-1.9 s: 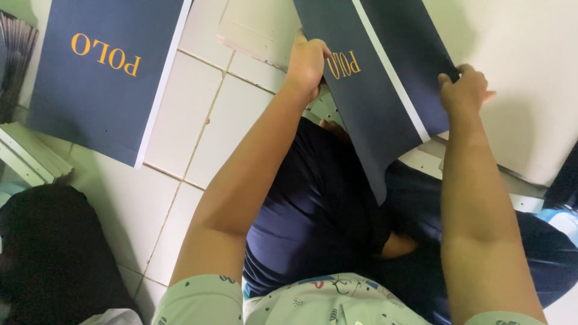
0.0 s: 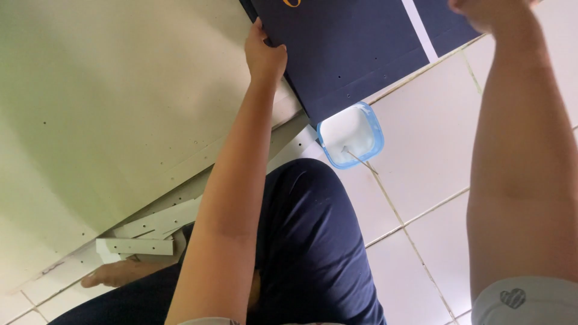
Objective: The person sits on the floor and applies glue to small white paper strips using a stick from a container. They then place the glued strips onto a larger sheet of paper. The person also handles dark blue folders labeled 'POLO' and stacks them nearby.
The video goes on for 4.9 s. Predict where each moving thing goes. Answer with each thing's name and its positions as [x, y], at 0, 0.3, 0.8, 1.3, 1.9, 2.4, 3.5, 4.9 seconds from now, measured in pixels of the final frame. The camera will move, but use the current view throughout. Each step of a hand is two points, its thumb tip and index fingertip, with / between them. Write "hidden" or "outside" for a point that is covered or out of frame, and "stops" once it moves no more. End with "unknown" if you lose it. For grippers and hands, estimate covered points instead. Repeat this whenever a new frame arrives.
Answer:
dark blue POLO folder: [375, 36] [362, 32] [354, 24] stops
left hand: [280, 47]/[261, 17] [277, 48]/[257, 31] [300, 91]/[293, 74] [161, 211]/[148, 187] [154, 184]/[146, 176] [153, 182]/[147, 175] [192, 212]/[181, 195] [182, 187]/[183, 189]

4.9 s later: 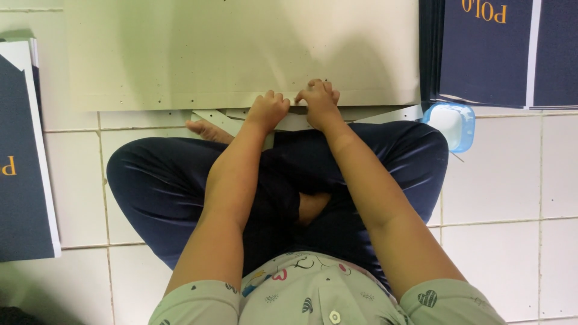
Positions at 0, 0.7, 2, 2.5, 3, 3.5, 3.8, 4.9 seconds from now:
left hand: [279, 105]/[280, 107] [280, 102]/[281, 105] [283, 107]/[283, 105] [283, 110]/[286, 101] [284, 110]/[290, 97] [277, 109]/[285, 105] [277, 111]/[285, 107] [281, 119]/[280, 109]
right hand: [311, 109]/[298, 102] [297, 115]/[299, 110] [284, 123]/[293, 106] [284, 120]/[291, 105] [293, 121]/[303, 113] [295, 124]/[294, 112] [296, 124]/[293, 109] [290, 118]/[287, 109]

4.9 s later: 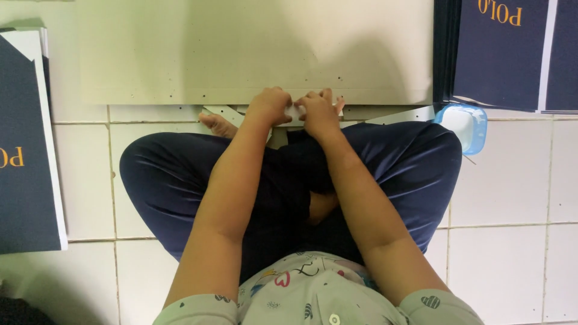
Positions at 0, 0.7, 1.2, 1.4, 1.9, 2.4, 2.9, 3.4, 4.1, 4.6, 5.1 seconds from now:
white paper strip with two holes: [300, 112] [319, 86] [397, 100] [444, 131] [463, 171] [483, 166] [475, 169] [475, 168] [464, 168] [454, 167] [454, 167]
thin glue applicator stick: hidden hidden hidden hidden [456, 150] [472, 125] [474, 116] [475, 121] [495, 175] [481, 173] [480, 173]
left hand: [290, 117]/[289, 107] [305, 73]/[301, 70] [362, 95]/[357, 92] [414, 118]/[407, 114] [435, 158]/[430, 153] [451, 153]/[445, 149] [444, 154]/[438, 151] [444, 155]/[439, 152] [437, 164]/[426, 165] [432, 166]/[421, 167] [432, 166]/[421, 168]
right hand: [299, 117]/[297, 108] [320, 79]/[313, 85] [434, 103]/[445, 86] [492, 132]/[498, 123] [467, 159]/[473, 157] [490, 129]/[487, 129] [491, 116]/[488, 118] [514, 132]/[509, 134] [571, 189]/[560, 191] [524, 179]/[513, 181] [519, 172]/[512, 176]

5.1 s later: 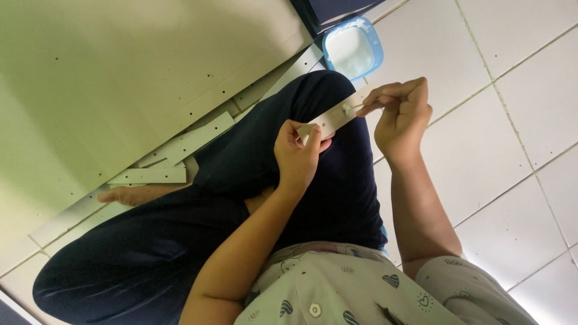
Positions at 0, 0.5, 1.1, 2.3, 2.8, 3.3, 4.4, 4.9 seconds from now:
thin glue applicator stick: [367, 105] [364, 107] [371, 103] [350, 111] [351, 113] [357, 115] [371, 114] [357, 117]
right hand: [394, 88]/[388, 97] [389, 89]/[385, 99] [393, 87]/[388, 97] [378, 90]/[375, 98] [383, 88]/[380, 97] [384, 99]/[379, 108] [380, 123]/[383, 133] [336, 142]/[345, 148]

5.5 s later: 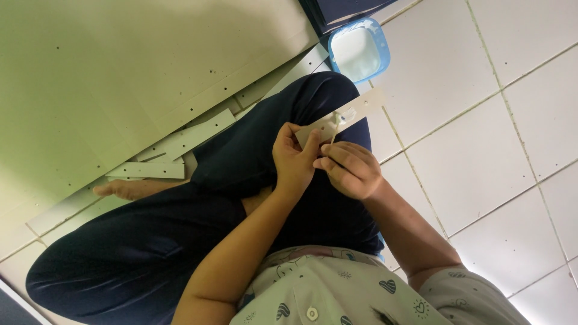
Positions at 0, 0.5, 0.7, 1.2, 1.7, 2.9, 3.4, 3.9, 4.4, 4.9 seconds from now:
white paper strip with two holes: [340, 117] [342, 117] [342, 115] [342, 116] [341, 118] [292, 138] [207, 153] [160, 147] [166, 147] [167, 147]
thin glue applicator stick: [334, 135] [352, 121] [358, 119] [384, 104] [361, 118] [314, 129] [222, 146] [144, 160] [146, 159] [150, 152]
left hand: [315, 132]/[305, 137] [316, 129]/[311, 134] [317, 130]/[312, 133] [316, 129]/[311, 133] [315, 130]/[311, 134] [263, 155]/[259, 153] [178, 177]/[171, 176] [135, 177]/[126, 168] [145, 175]/[131, 157] [149, 173]/[136, 152]
right hand: [318, 159]/[324, 163] [393, 100]/[393, 106] [398, 100]/[397, 105] [433, 89]/[436, 98] [390, 112]/[399, 112] [356, 109]/[363, 111] [257, 118]/[266, 120] [168, 130]/[178, 130] [160, 142]/[175, 135] [165, 145]/[183, 137]

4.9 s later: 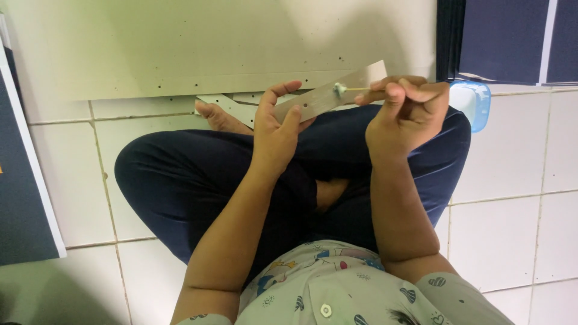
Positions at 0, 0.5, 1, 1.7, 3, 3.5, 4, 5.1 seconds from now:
thin glue applicator stick: [361, 89] [372, 86] [352, 104] [339, 107] [361, 94] [340, 109] [344, 106] [387, 92]
right hand: [395, 89]/[402, 91] [405, 92]/[413, 93] [387, 105]/[393, 103] [382, 105]/[389, 106] [396, 96]/[402, 96] [377, 106]/[385, 108] [387, 101]/[393, 102] [423, 93]/[429, 93]

